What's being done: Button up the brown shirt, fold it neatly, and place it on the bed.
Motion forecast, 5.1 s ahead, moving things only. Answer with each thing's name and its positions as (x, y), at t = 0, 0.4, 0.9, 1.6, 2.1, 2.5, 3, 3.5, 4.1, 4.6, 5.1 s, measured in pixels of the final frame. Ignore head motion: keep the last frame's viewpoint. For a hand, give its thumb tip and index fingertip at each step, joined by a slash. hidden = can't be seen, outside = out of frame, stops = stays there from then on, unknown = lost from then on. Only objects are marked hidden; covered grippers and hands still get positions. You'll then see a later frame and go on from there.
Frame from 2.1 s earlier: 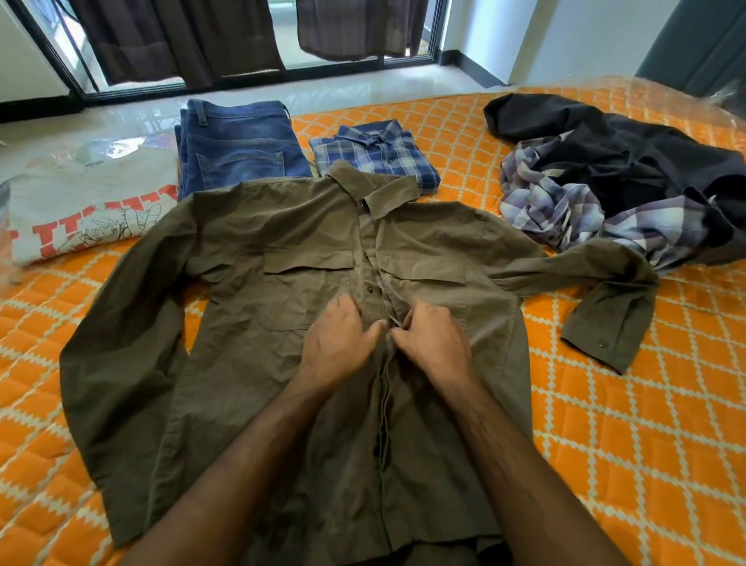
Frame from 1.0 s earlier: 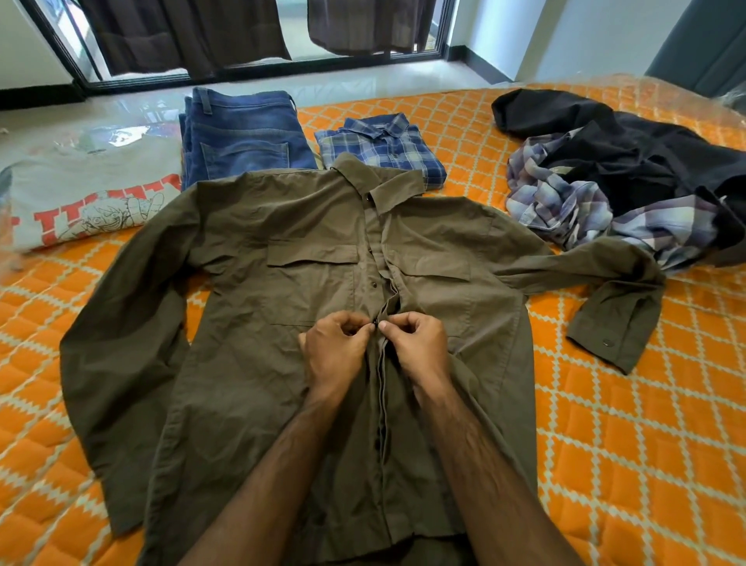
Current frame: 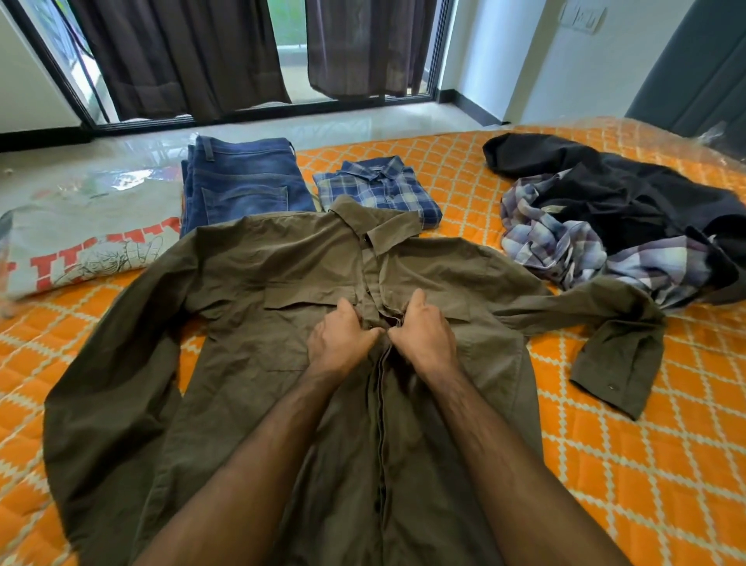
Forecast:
left hand: (383, 327)/(355, 317) (374, 336)/(360, 333) (369, 330)/(365, 333) (366, 338)/(368, 331) (351, 285)/(353, 278) (382, 296)/(350, 282) (361, 294)/(357, 287) (362, 295)/(356, 293) (363, 295)/(362, 293) (363, 298)/(363, 294) (355, 295)/(361, 294)
right hand: (393, 327)/(411, 307) (395, 333)/(399, 325) (380, 328)/(382, 329) (373, 332)/(373, 333) (368, 289)/(371, 280) (397, 287)/(389, 277) (387, 265)/(389, 266) (373, 283)/(389, 286) (373, 286)/(377, 291) (371, 289)/(372, 294) (365, 280)/(373, 290)

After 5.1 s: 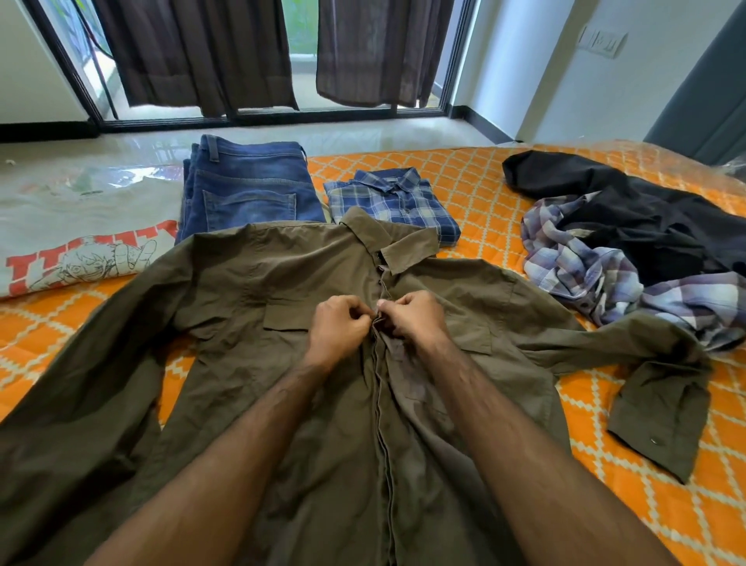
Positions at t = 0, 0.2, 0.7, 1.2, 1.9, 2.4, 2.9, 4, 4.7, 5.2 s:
brown long-sleeved shirt: (373, 439) (369, 432) (371, 431) (371, 432) (373, 430) (367, 411) (366, 399) (362, 400) (364, 400) (366, 395)
left hand: (364, 317)/(371, 315) (358, 278)/(361, 275) (385, 284)/(354, 274) (377, 281)/(372, 283) (384, 291)/(383, 289) (376, 281)/(373, 283) (372, 260)/(398, 234) (384, 255)/(387, 244) (385, 263)/(384, 247) (393, 251)/(391, 245)
right hand: (376, 300)/(384, 312) (379, 270)/(401, 266) (386, 273)/(405, 287) (387, 282)/(392, 287) (386, 285)/(385, 287) (387, 264)/(385, 235) (406, 274)/(399, 269) (395, 267)/(394, 261) (396, 268)/(400, 263) (396, 265)/(406, 246)

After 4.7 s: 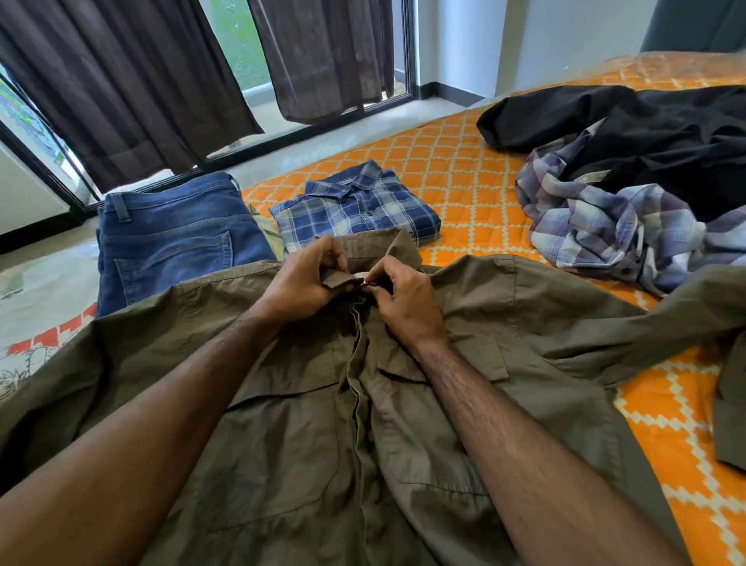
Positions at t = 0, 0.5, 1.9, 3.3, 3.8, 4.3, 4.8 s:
brown long-sleeved shirt: (364, 473) (360, 470) (329, 531) hidden hidden hidden hidden
left hand: (351, 286)/(344, 267) (350, 271)/(351, 263) (234, 292)/(213, 252) unknown
right hand: (368, 288)/(371, 281) (365, 285)/(369, 259) (288, 333)/(284, 340) unknown

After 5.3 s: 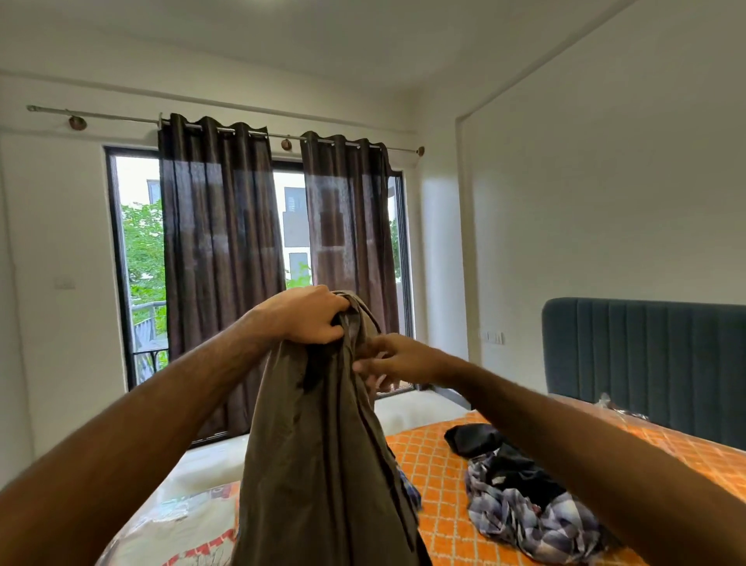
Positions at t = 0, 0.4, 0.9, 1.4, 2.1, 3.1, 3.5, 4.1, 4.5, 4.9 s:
brown long-sleeved shirt: (329, 461) (310, 472) (311, 474) (308, 475) (352, 500) (351, 519) (350, 476) (328, 518) outside outside
left hand: (341, 324)/(333, 319) (333, 334)/(320, 332) (314, 320)/(303, 319) (317, 323)/(304, 324) (276, 348)/(280, 346) (341, 376)/(342, 373) (306, 363)/(284, 371) (274, 328)/(288, 321) (265, 468)/(270, 471) (231, 512)/(242, 503)
right hand: (358, 370)/(356, 364) (341, 383)/(346, 376) (360, 382)/(355, 380) (331, 386)/(332, 376) (378, 421)/(382, 419) (338, 391)/(341, 391) (394, 343)/(394, 335) (402, 327)/(396, 338) (383, 457)/(381, 456) (426, 492)/(426, 493)

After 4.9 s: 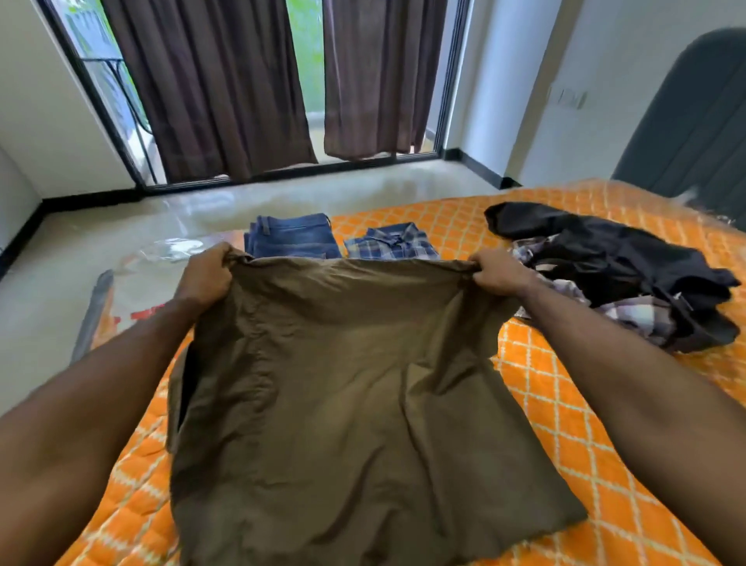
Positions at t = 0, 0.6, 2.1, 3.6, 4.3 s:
brown long-sleeved shirt: (356, 397) (359, 402) (372, 389) (385, 426) (357, 446)
left hand: (224, 270)/(236, 261) (371, 368)/(375, 346) (466, 401)/(447, 364) outside/(399, 524) (229, 527)/(224, 526)
right hand: (476, 278)/(473, 278) (464, 329)/(485, 347) (510, 337)/(519, 357) (515, 527)/(505, 493) outside

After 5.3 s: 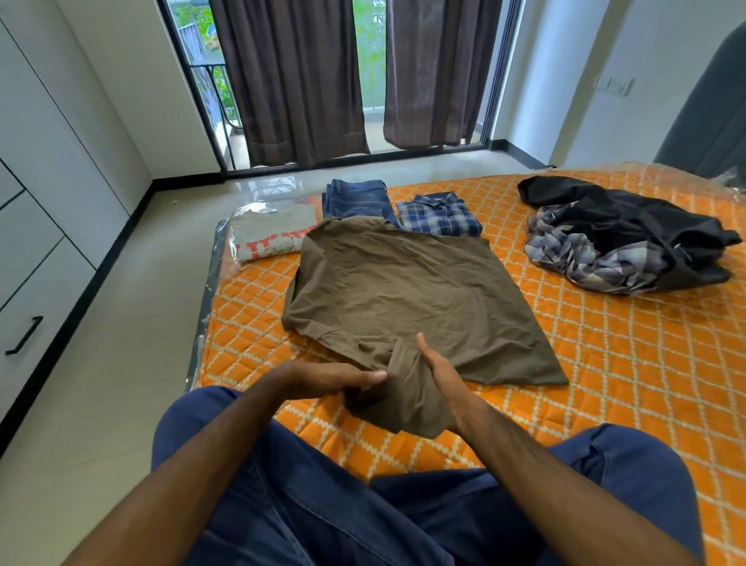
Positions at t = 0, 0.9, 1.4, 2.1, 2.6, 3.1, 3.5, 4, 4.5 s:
brown long-sleeved shirt: (408, 303) (420, 298) (406, 296) (386, 294) (400, 298) (402, 297) (401, 298) (410, 285) (398, 285)
left hand: (388, 376)/(380, 398) (382, 303)/(379, 291) (335, 366)/(328, 369) (325, 333)/(328, 340) (340, 330)/(329, 340) (359, 333)/(352, 341) (345, 337)/(350, 341) (330, 286)/(343, 279) (321, 276)/(321, 277)
right hand: (416, 334)/(386, 355) (402, 334)/(398, 312) (447, 306)/(447, 292) (424, 254)/(424, 238) (495, 380)/(501, 361) (532, 369)/(525, 362) (546, 375)/(537, 373) (555, 302)/(531, 306) (508, 277)/(516, 289)

